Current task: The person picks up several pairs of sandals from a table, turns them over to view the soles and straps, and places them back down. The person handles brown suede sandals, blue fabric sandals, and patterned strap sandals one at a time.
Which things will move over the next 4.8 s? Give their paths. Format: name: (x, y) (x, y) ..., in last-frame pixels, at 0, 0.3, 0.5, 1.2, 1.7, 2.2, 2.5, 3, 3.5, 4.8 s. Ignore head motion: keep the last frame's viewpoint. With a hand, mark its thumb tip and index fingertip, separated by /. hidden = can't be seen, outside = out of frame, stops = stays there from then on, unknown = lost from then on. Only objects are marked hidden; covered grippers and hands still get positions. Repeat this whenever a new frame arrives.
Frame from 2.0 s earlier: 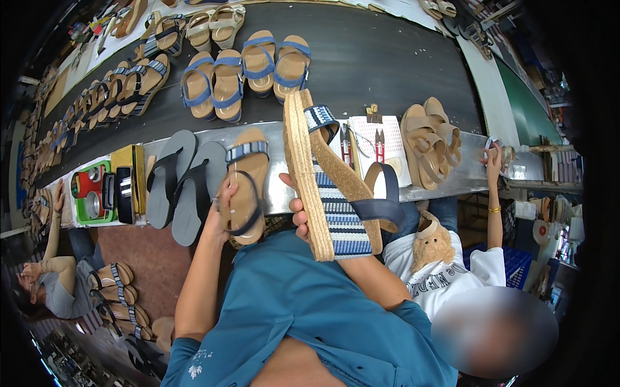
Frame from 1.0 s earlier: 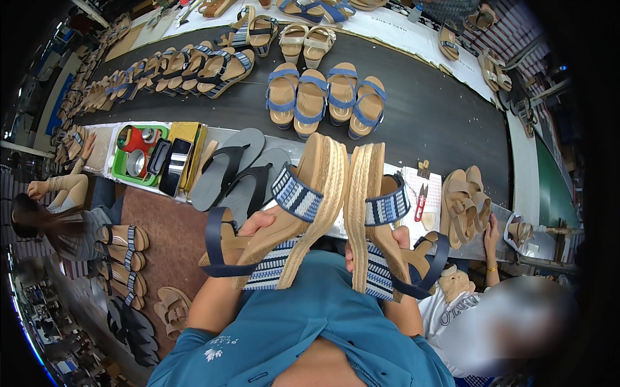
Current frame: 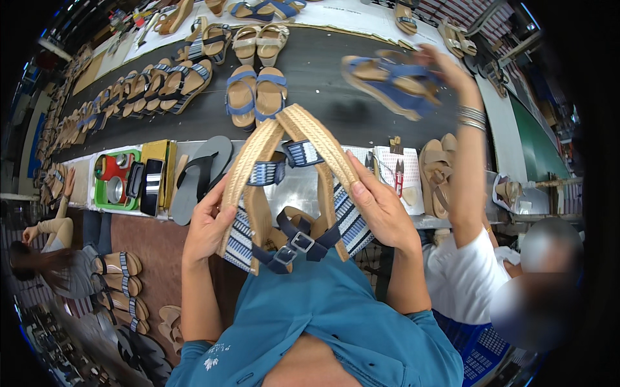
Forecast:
striped navy wedge sandal: (252, 198) (230, 158) (213, 158) (162, 194) (169, 292) (166, 299) (164, 302) (169, 296) (155, 272) (150, 268)
striped navy wedge sandal: (327, 184) (374, 139) (378, 135) (116, 220) (146, 274) (161, 280) (152, 272) (151, 268) hidden hidden
left hand: (238, 207)/(233, 171) (212, 177)/(179, 164) (189, 175)/(171, 170) (150, 251)/(147, 228) (154, 333)/(156, 335) (150, 337)/(151, 341) (147, 341)/(148, 342) (149, 335)/(148, 335) (137, 323)/(135, 283) (153, 281)/(130, 289)
right hand: (357, 184)/(354, 155) (404, 163)/(431, 147) (407, 159)/(404, 140) (194, 187)/(173, 198) (186, 244)/(182, 254) (198, 252)/(196, 262) (178, 243)/(176, 257) (197, 248)/(197, 252) (192, 296)/(172, 277) (182, 259)/(174, 256)

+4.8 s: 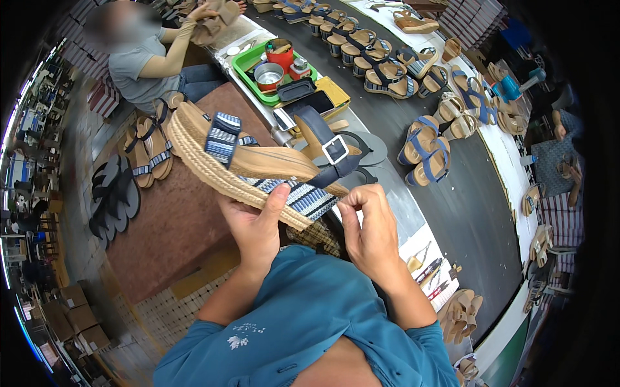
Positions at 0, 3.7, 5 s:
striped navy wedge sandal: (257, 164) (237, 186) (237, 186)
blue denim wedge sandal: (430, 163) (419, 233) (422, 241)
blue denim wedge sandal: (418, 141) (399, 210) (410, 220)
left hand: (285, 188)/(241, 164) (377, 228)/(371, 212) (404, 228)/(404, 207)
right hand: (338, 207)/(346, 201) (396, 256)/(407, 249) (420, 272)/(423, 261)

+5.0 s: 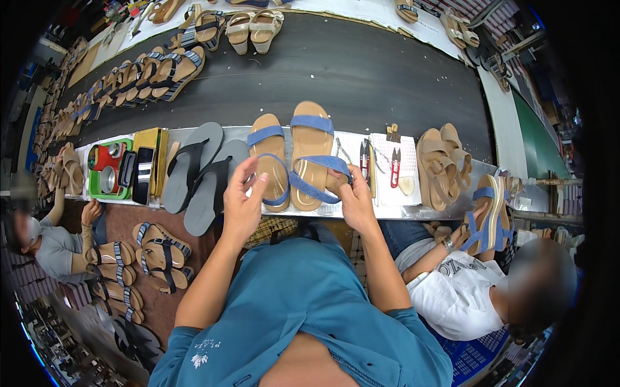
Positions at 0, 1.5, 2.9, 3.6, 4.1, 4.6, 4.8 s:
blue denim wedge sandal: (312, 157) (282, 150) (251, 162) (264, 172) (270, 172) (278, 184) (272, 174)
left hand: (267, 176)/(256, 157) (256, 196)/(269, 168) (227, 187)/(248, 173) (246, 202)/(268, 186) (229, 211)/(266, 189) (236, 226)/(259, 189) (262, 243)/(260, 184)
right hand: (340, 182)/(334, 169) (336, 178)/(330, 150) (315, 180)/(319, 176) (272, 234)/(267, 217) (332, 170)/(336, 144) (329, 179)/(334, 142) (320, 180)/(325, 138)

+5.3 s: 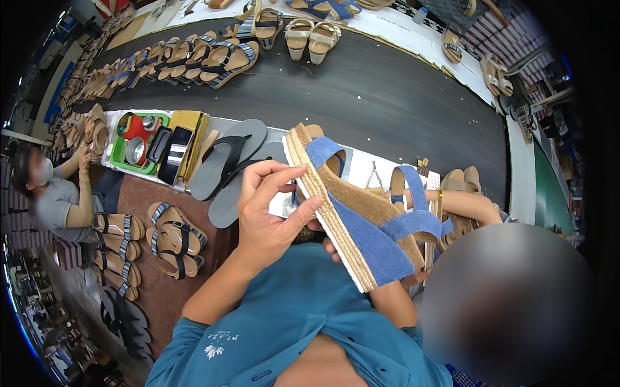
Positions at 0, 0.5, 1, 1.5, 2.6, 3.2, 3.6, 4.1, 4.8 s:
blue denim wedge sandal: (354, 208) (342, 204) (374, 206) (352, 215) (401, 188) (368, 181) (317, 172) stops
blue denim wedge sandal: (315, 134) (315, 134) (315, 134) (315, 134) (314, 178) (267, 158) (272, 159) (305, 151) (304, 153)
left hand: (319, 201)/(304, 168) (319, 198)/(305, 150) (333, 216)/(324, 170) (303, 221)/(291, 180) (314, 209)/(308, 181) (248, 184)/(262, 175) (239, 196)/(264, 176) (302, 204)/(276, 161) (265, 199)/(272, 166)
right hand: (377, 198)/(322, 198) (358, 207)/(347, 172) (358, 203)/(372, 162) (336, 229)/(374, 173) (363, 216)/(378, 183) (375, 201)/(367, 189) (369, 186)/(370, 176) (332, 211)/(338, 161) (322, 229)/(343, 165)

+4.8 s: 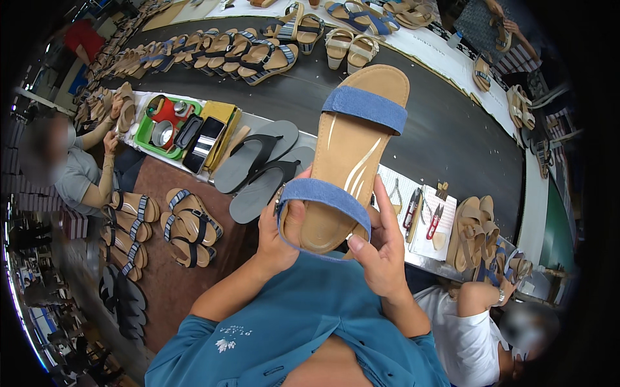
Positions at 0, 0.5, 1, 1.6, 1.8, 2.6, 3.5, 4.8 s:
blue denim wedge sandal: (347, 163) (385, 202) (380, 206) (367, 202) (347, 181) (324, 172) (288, 177) (292, 176)
left hand: (303, 201)/(309, 170) (317, 234)/(322, 202) (312, 225)/(317, 198) (348, 230)/(346, 189) (343, 218)/(328, 174) (323, 226)/(289, 173) (281, 193)/(283, 171) (298, 205)/(289, 180)
right hand: (351, 237)/(376, 179) (408, 199)/(357, 189) (403, 198)/(353, 186) (391, 190)/(354, 182) (399, 195)/(384, 188) (361, 218)/(353, 221) (375, 229)/(384, 225) (334, 228)/(343, 227)

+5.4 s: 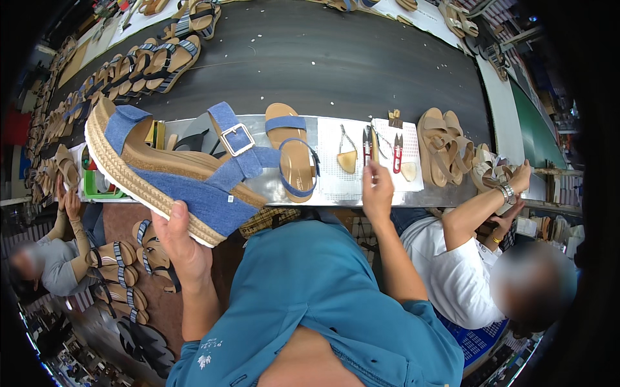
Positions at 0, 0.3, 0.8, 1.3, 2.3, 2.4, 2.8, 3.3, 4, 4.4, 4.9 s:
blue denim wedge sandal: (174, 174) (206, 173) (208, 173) (209, 172) (187, 175) (182, 181) (187, 180) (193, 176) (200, 175) (227, 150) (240, 147)
left hand: (174, 204)/(176, 174) (191, 190)/(197, 168) (204, 191)/(203, 169) (206, 194)/(205, 169) (231, 214)/(191, 183) (232, 218)/(192, 187) (239, 219)/(196, 188) (247, 214)/(199, 184) (210, 200)/(191, 177) (217, 178)/(200, 151) (228, 177)/(212, 147)
right hand: (364, 170)/(366, 165) (330, 181)/(335, 174) (328, 175)/(334, 173) (328, 173)/(332, 171) (273, 201)/(277, 189) (272, 201)/(276, 190) (280, 198)/(282, 192) (288, 196)/(293, 191) (262, 190)/(288, 164) (278, 181)/(308, 161) (287, 179)/(313, 161)

